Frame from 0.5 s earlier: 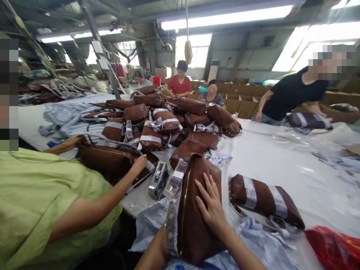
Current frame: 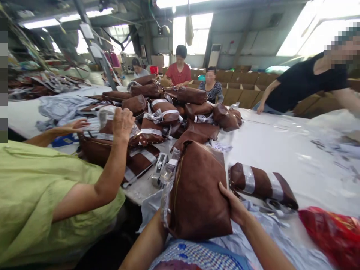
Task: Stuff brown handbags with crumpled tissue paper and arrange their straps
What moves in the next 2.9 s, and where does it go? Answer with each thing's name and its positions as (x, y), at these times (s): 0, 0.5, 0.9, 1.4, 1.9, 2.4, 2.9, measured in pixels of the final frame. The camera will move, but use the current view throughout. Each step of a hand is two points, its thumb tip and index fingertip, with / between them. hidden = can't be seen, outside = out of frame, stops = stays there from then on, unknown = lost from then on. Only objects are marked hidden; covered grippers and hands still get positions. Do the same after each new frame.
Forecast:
plain brown handbag: (198, 191) (237, 173) (265, 149) stops
crumpled white tissue paper: (236, 234) (236, 234) (236, 234) (240, 221) (290, 219) (286, 227) (290, 224)
right hand: (217, 183)/(209, 182) (258, 184)/(250, 178) (224, 226)/(225, 204) (222, 241)/(220, 228) (230, 214)/(224, 217) (271, 260)/(267, 242) (276, 204)/(271, 204)

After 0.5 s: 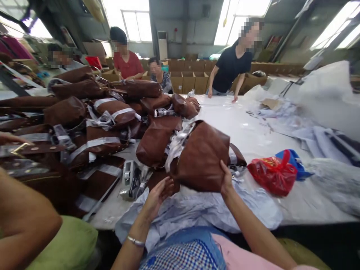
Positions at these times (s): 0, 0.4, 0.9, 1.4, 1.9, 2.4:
plain brown handbag: (201, 157) (222, 127) stops
crumpled white tissue paper: (197, 210) (197, 210) (211, 199) (239, 183) (240, 188) (242, 184)
left hand: (166, 180)/(169, 176) (169, 215)/(168, 197) unknown
right hand: (219, 160)/(212, 157) (202, 207)/(199, 187) (204, 219)/(201, 208) (205, 194)/(201, 199) (238, 214)/(234, 201) (235, 168)/(232, 170)

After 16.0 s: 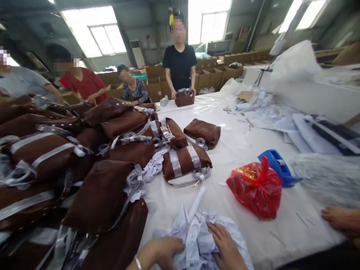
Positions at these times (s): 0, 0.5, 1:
crumpled white tissue paper: (197, 240) (195, 217) (190, 202)
left hand: outside/(186, 260) (186, 163)/(183, 154) (184, 151)/(182, 150)
right hand: (220, 258)/(206, 231) (222, 234)/(212, 216) (189, 164)/(186, 168)

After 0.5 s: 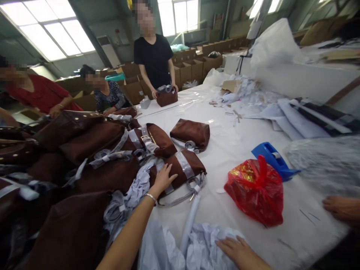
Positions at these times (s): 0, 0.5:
crumpled white tissue paper: (194, 248) (186, 229)
left hand: (176, 176)/(172, 165) (172, 161)/(170, 159)
right hand: (229, 269)/(214, 242) (179, 178)/(177, 181)

